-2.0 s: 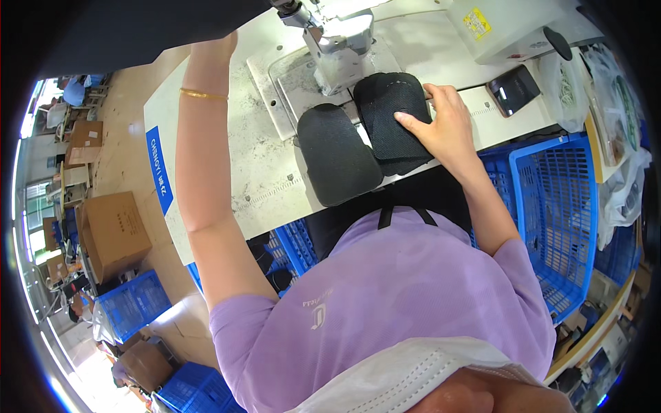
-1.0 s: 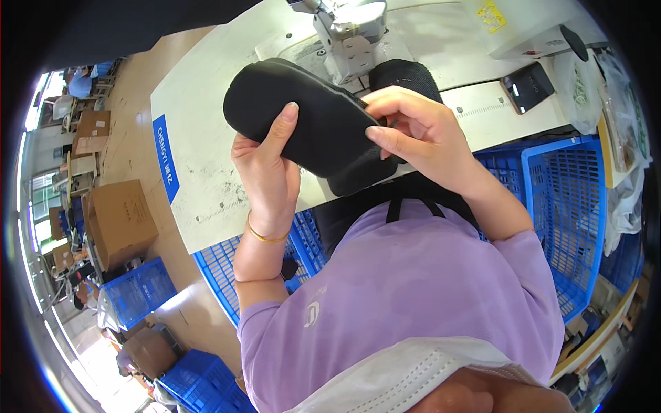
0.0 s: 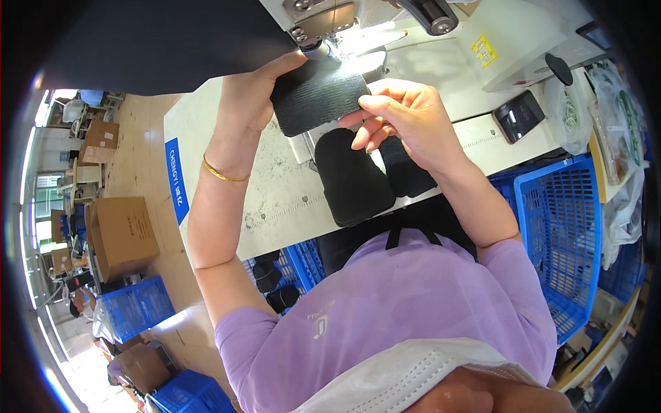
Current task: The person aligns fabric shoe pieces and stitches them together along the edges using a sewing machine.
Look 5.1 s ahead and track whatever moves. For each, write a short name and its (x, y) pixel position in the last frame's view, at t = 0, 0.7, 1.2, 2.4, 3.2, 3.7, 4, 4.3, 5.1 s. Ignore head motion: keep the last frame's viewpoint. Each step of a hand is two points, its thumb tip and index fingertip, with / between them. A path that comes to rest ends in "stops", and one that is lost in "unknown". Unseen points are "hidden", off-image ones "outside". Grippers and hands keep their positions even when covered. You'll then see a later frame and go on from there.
black fabric shoe piece: (315, 93) (317, 94) (309, 76) (281, 69) (295, 83) (313, 101) (313, 101) (312, 96) (263, 84)
left hand: (299, 56)/(291, 45) (324, 96)/(313, 71) (324, 122)/(336, 98) (324, 92)/(334, 73) (335, 112)/(345, 88) (339, 142)/(349, 124) (342, 147)/(355, 132) (332, 132)/(340, 118) (318, 86)/(329, 72)
right hand: (365, 97)/(354, 109) (355, 98)/(348, 108) (342, 139)/(324, 109) (336, 122)/(319, 79) (345, 122)/(327, 100) (369, 128)/(358, 142) (367, 132)/(362, 141) (370, 129)/(361, 139) (364, 91)/(351, 103)

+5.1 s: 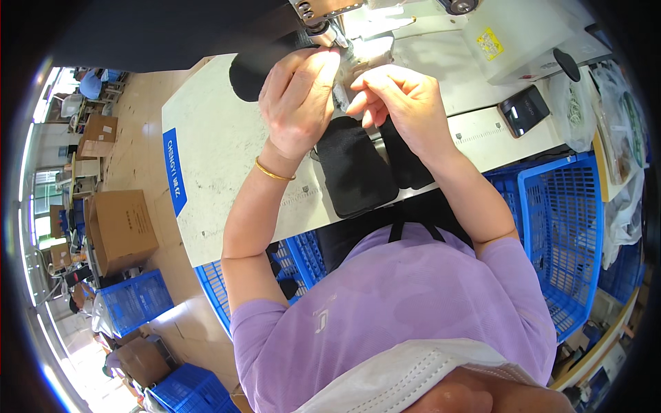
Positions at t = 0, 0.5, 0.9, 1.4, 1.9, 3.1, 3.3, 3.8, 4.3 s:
black fabric shoe piece: (263, 70) (265, 76) (303, 58) (308, 67) (321, 88) (330, 80) (330, 93) (325, 171) (336, 177)
left hand: (321, 72)/(334, 58) (328, 77)/(332, 58) (297, 88)/(295, 48) (284, 88)/(294, 61) (340, 141)/(352, 108) (341, 82)/(307, 60) (324, 67)/(309, 57) (306, 170)/(284, 128) (319, 179)/(300, 137)
right hand: (369, 78)/(356, 90) (371, 84)/(359, 96) (376, 97)/(365, 106) (352, 112)/(340, 114) (364, 121)/(343, 115) (361, 97)/(348, 83) (343, 114)/(335, 93) (350, 150)/(342, 124) (364, 154)/(354, 128)

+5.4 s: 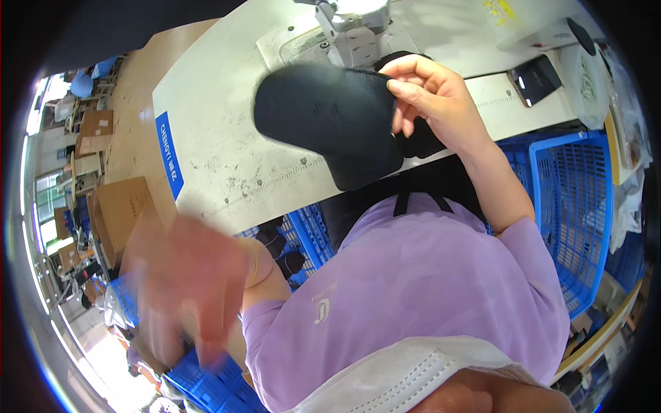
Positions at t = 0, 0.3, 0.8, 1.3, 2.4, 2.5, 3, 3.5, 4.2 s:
black fabric shoe piece: (322, 108) (323, 82) (320, 80) (316, 83) (315, 92) (312, 74) (313, 39) (310, 19) (275, 13)
left hand: (229, 330)/(170, 325) outside outside outside (282, 85)/(302, 76) (301, 63)/(308, 58) (296, 4)/outside (327, 58)/(338, 37) (321, 47)/(328, 19)
right hand: (393, 84)/(379, 80) (395, 83)/(382, 77) (391, 88)/(379, 82) (387, 90)/(378, 86) (386, 95)/(372, 91) (377, 91)/(364, 98) (369, 35)/(365, 51) (364, 44)/(359, 64) (364, 33)/(347, 45)

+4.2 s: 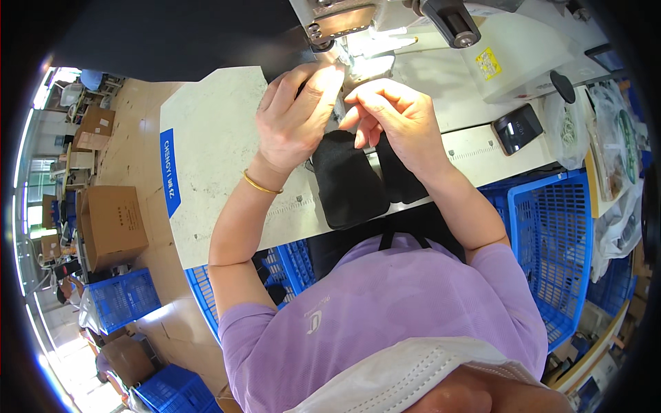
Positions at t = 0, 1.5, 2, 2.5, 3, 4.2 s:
black fabric shoe piece: (289, 64) (310, 96) (288, 71) (286, 65) (318, 67) (307, 155)
left hand: (325, 101)/(334, 76) (349, 136)/(355, 115) (317, 100)/(335, 81) (318, 89)/(334, 68) (302, 81)/(303, 52) (313, 167)/(322, 152)
right hand: (364, 93)/(348, 102) (368, 116)/(359, 138) (359, 89)/(344, 103) (357, 101)/(341, 111) (362, 120)/(348, 131) (359, 148)/(349, 147)

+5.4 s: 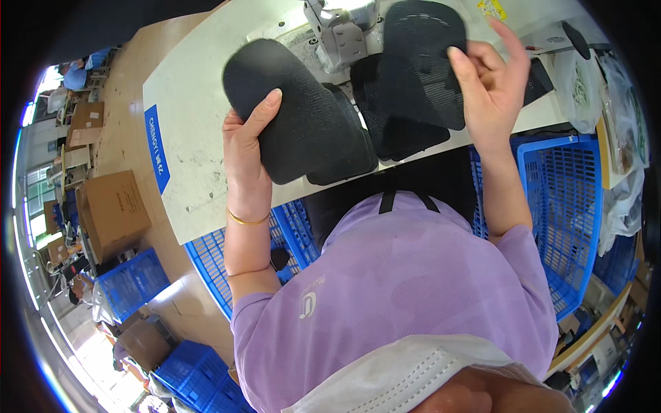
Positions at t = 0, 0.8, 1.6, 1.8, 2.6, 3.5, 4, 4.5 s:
black fabric shoe piece: (286, 112) (305, 100) (291, 89) (291, 71) (299, 32) (290, 19) (267, 4) outside
left hand: (285, 99)/(284, 80) (290, 80)/(279, 65) (277, 83)/(262, 60) (279, 56)/(259, 34) (287, 8)/outside (307, 68)/(322, 40) (298, 54)/(311, 25) (309, 46)/(313, 24)
right hand: (452, 52)/(464, 30) (371, 96)/(369, 98) (364, 116)/(360, 102) (360, 95)/(353, 102) (346, 36)/(334, 38) (328, 88)/(304, 58) (309, 71)/(289, 31) (314, 68)/(295, 18)

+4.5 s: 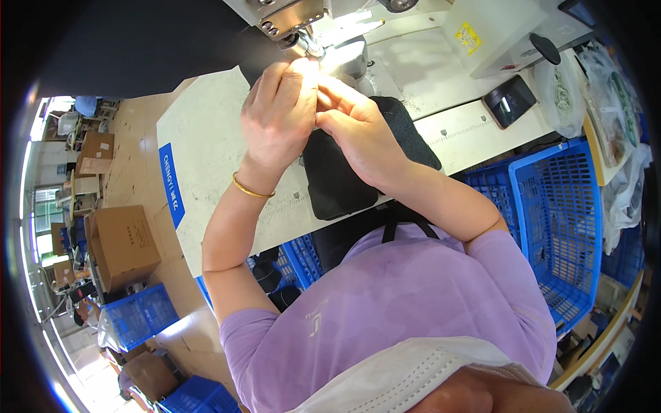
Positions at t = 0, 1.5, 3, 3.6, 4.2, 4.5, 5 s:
black fabric shoe piece: (263, 57) (288, 89) (279, 91) (243, 82) (260, 89) (285, 80) (301, 100)
left hand: (310, 95)/(312, 77) (313, 116)/(327, 89) (326, 113)/(327, 96) (305, 85)/(309, 65) (311, 84)/(312, 67) (259, 107)/(272, 78) (320, 149)/(328, 112)
right hand: (315, 116)/(296, 71) (347, 113)/(327, 114) (349, 94)/(344, 115) (347, 88)/(335, 103) (350, 95)/(343, 111) (346, 103)/(334, 110) (343, 118)/(328, 120)

